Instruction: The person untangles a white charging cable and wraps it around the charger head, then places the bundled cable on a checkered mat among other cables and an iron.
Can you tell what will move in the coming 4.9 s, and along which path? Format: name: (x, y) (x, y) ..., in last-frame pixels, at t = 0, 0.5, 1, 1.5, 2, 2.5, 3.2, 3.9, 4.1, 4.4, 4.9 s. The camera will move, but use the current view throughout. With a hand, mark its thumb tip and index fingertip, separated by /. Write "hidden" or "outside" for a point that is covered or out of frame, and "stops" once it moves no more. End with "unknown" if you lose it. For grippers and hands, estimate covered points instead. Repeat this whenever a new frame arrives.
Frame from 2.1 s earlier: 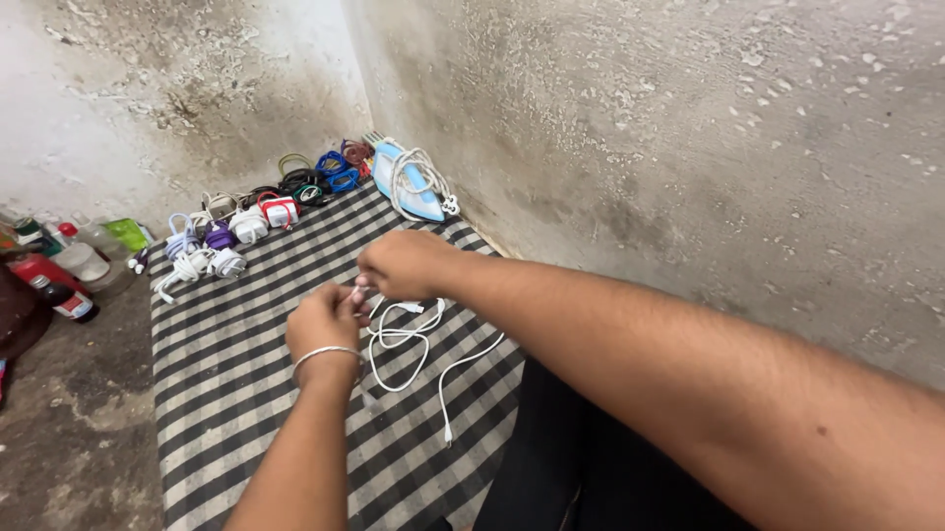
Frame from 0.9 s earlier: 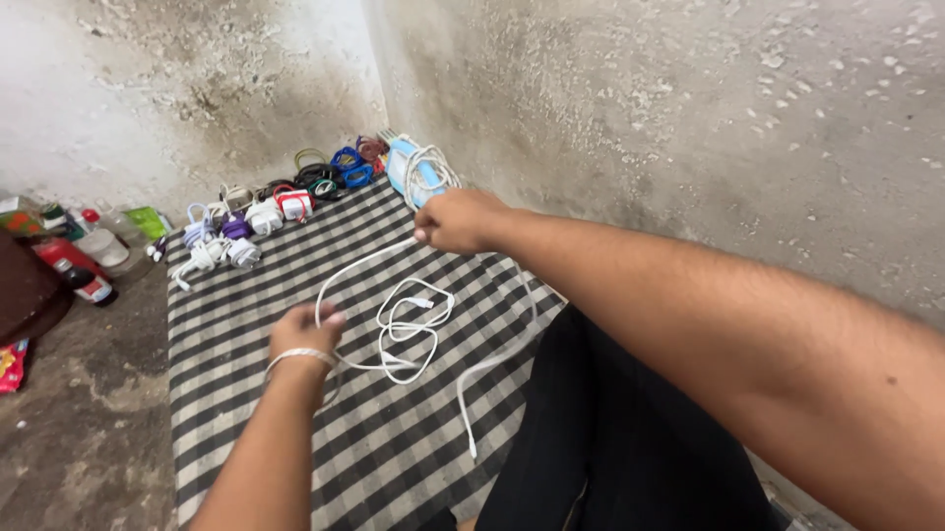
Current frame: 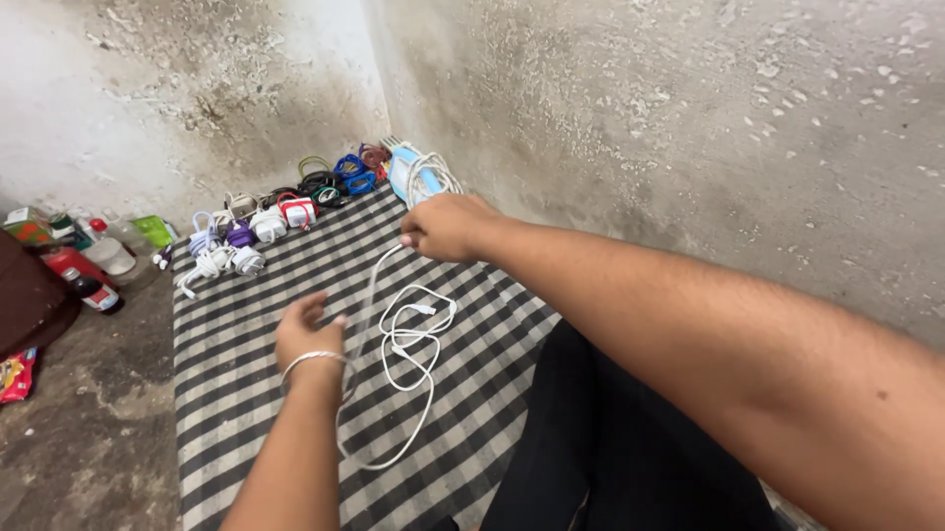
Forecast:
white charging cable: (359, 327) (356, 276) (346, 305) (338, 333) (334, 340) (384, 380) (413, 384) (405, 375) (400, 349) (424, 268) (444, 265)
left hand: (337, 314)/(322, 299) (351, 272)/(351, 276) (358, 317)/(333, 297) (319, 308)/(334, 316) (328, 345)/(323, 356) (394, 402)/(394, 403) (371, 353)/(357, 319) (382, 345)/(382, 318) (378, 313)/(372, 308) (315, 267)/(323, 266) (332, 244)/(332, 232)
right hand: (407, 245)/(409, 243) (367, 264)/(368, 262) (391, 266)/(391, 262) (381, 265)/(395, 272) (400, 276)/(412, 276) (441, 330)/(438, 330) (412, 346)/(422, 345) (403, 334)/(393, 327) (387, 312)/(382, 306) (396, 251)/(402, 257) (338, 225)/(333, 221)

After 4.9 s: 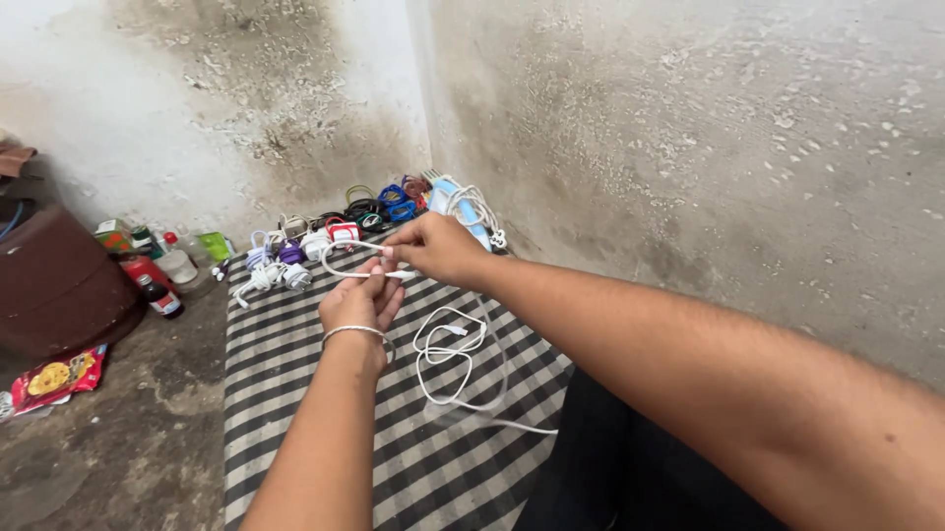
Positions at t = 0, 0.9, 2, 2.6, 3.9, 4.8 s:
white charging cable: (475, 295) (428, 345) (443, 372) (436, 371) (383, 332) (394, 322)
left hand: (379, 270)/(379, 260) (341, 328)/(350, 324) (398, 334)/(417, 350) (386, 342)/(412, 346) (372, 284)/(369, 263) (380, 276)/(398, 300)
right hand: (387, 255)/(382, 251) (412, 312)/(396, 304) (404, 343)/(406, 340) (397, 335)/(410, 342) (393, 352)/(394, 341) (398, 284)/(399, 288)

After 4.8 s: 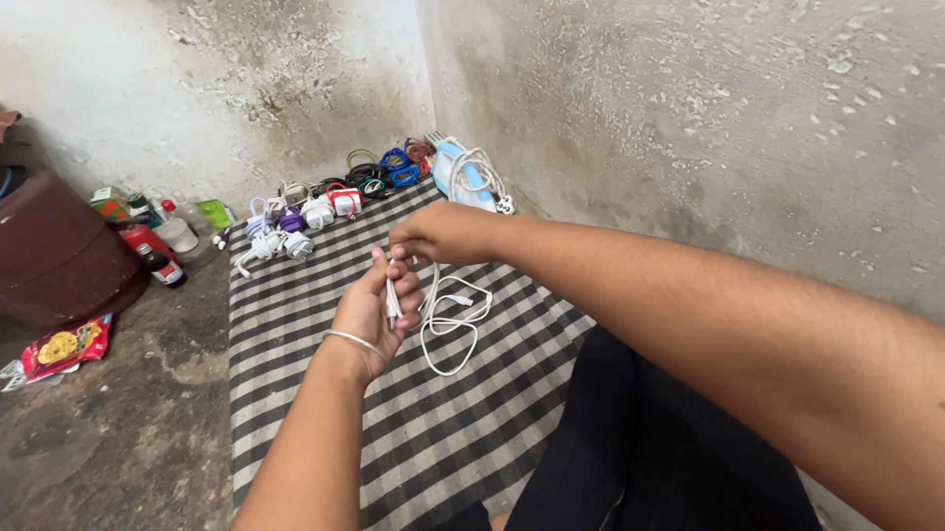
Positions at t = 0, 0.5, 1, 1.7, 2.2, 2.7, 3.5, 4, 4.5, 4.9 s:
white charging cable: (396, 292) (405, 251) (377, 279) (406, 291) (415, 304) (407, 294) (407, 293) (399, 292) (402, 284) (401, 276)
left hand: (380, 244)/(400, 269) (361, 241)/(396, 223) (334, 239)/(345, 225) (401, 283)/(426, 287) (379, 263)/(413, 288) (374, 259)/(388, 281) (372, 265)/(399, 281) (365, 262)/(381, 280) (379, 285)/(393, 286) (375, 285)/(386, 273)
right hand: (399, 253)/(400, 256) (424, 231)/(413, 244) (415, 286)/(407, 282) (420, 272)/(417, 269) (428, 269)/(423, 263) (409, 272)/(401, 293) (413, 275)/(407, 290) (402, 274)/(409, 292) (422, 266)/(410, 263) (416, 254)/(418, 251)

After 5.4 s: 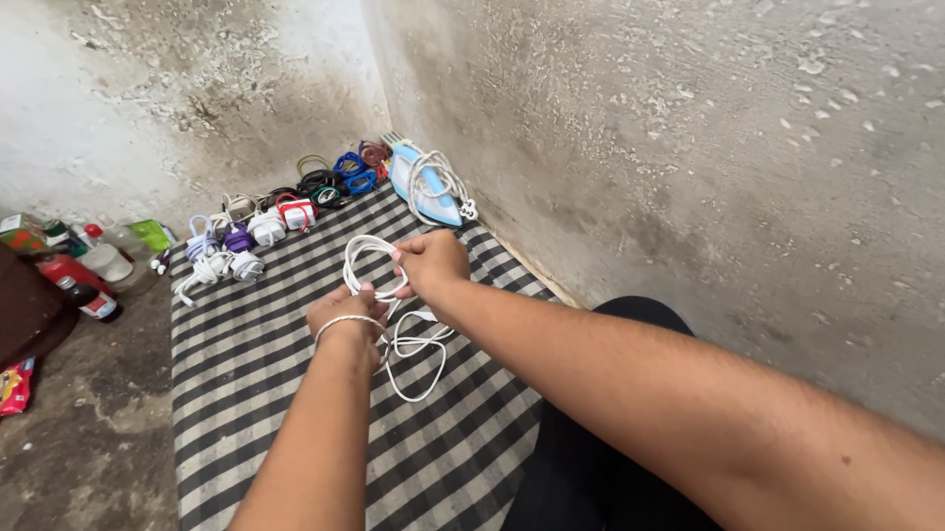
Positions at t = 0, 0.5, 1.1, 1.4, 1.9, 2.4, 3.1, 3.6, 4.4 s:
white charging cable: (375, 267) (371, 267) (348, 262) (336, 265) (325, 256) (316, 240) (315, 241) (310, 241) (297, 251)
left hand: (367, 283)/(368, 280) (364, 283)/(367, 290) (343, 275)/(339, 277) (331, 273)/(322, 271) (317, 258)/(305, 261) (322, 246)/(301, 235) (317, 252)/(305, 243) (317, 254)/(302, 242) (304, 256)/(300, 259)
right hand: (392, 254)/(390, 253) (389, 258)/(392, 255) (367, 254)/(369, 252) (354, 257)/(354, 256) (339, 251)/(340, 249) (331, 237)/(328, 232) (327, 244)/(331, 238) (322, 246)/(323, 243) (333, 241)/(336, 232)

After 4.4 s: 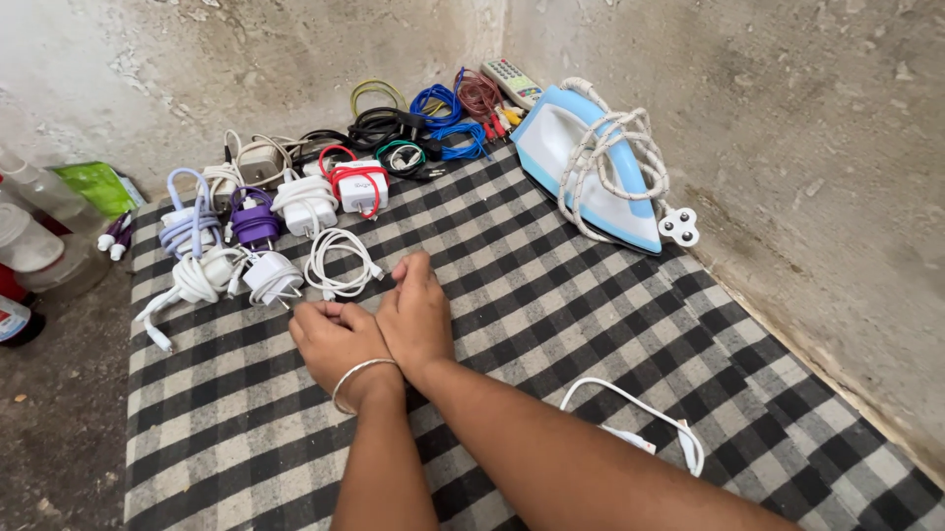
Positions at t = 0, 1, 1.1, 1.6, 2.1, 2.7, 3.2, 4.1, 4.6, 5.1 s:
white charging cable: (632, 425) (632, 425) (632, 425) (632, 425) (632, 425) (632, 425) (632, 425) (632, 425) outside outside
left hand: (341, 311)/(333, 316) (371, 363)/(371, 333) (374, 369)/(374, 354) (431, 452)/(419, 436) (492, 522)/(454, 454) outside outside/(604, 495) (632, 529)/(593, 484) outside outside
right hand: (397, 289)/(404, 272) (386, 367)/(375, 335) (399, 377)/(386, 354) (447, 456)/(437, 423) outside/(473, 503) outside (672, 526)/(630, 492) (668, 480)/(634, 466) (674, 513)/(637, 485) outside

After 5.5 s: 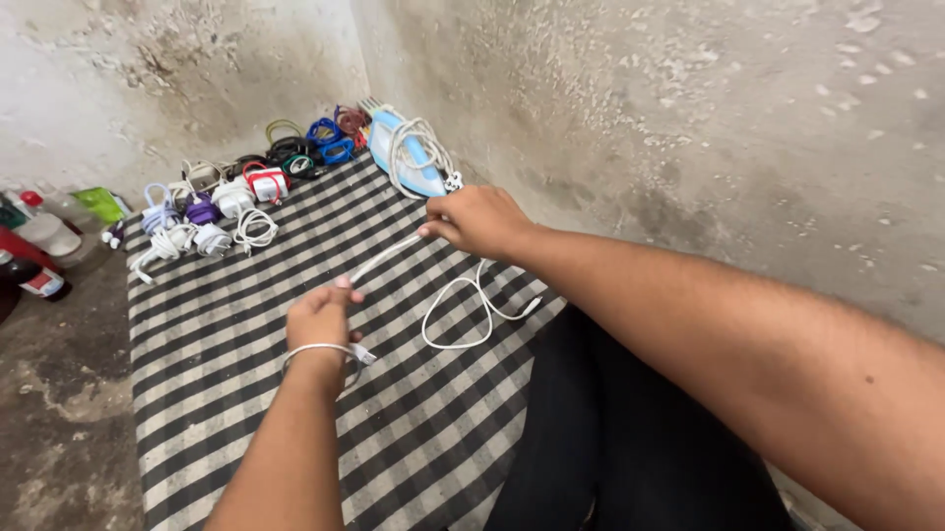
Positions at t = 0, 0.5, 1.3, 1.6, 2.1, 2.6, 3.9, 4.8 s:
white charging cable: (436, 243) (391, 192) (364, 232) (349, 243) (305, 265) (356, 312) (478, 257) (449, 300)
left hand: (349, 279)/(362, 303) (308, 298)/(309, 296) (244, 300)/(266, 280) (370, 261)/(356, 245) (249, 287)/(273, 285) (333, 234)/(371, 242) (302, 262)/(331, 287) (310, 230)/(316, 211)
right hand: (420, 230)/(435, 224) (407, 205)/(429, 198) (409, 228)/(419, 235) (356, 265)/(363, 250) (403, 213)/(426, 231) (339, 176)/(325, 195) (388, 174)/(396, 177) (382, 289)/(371, 290)

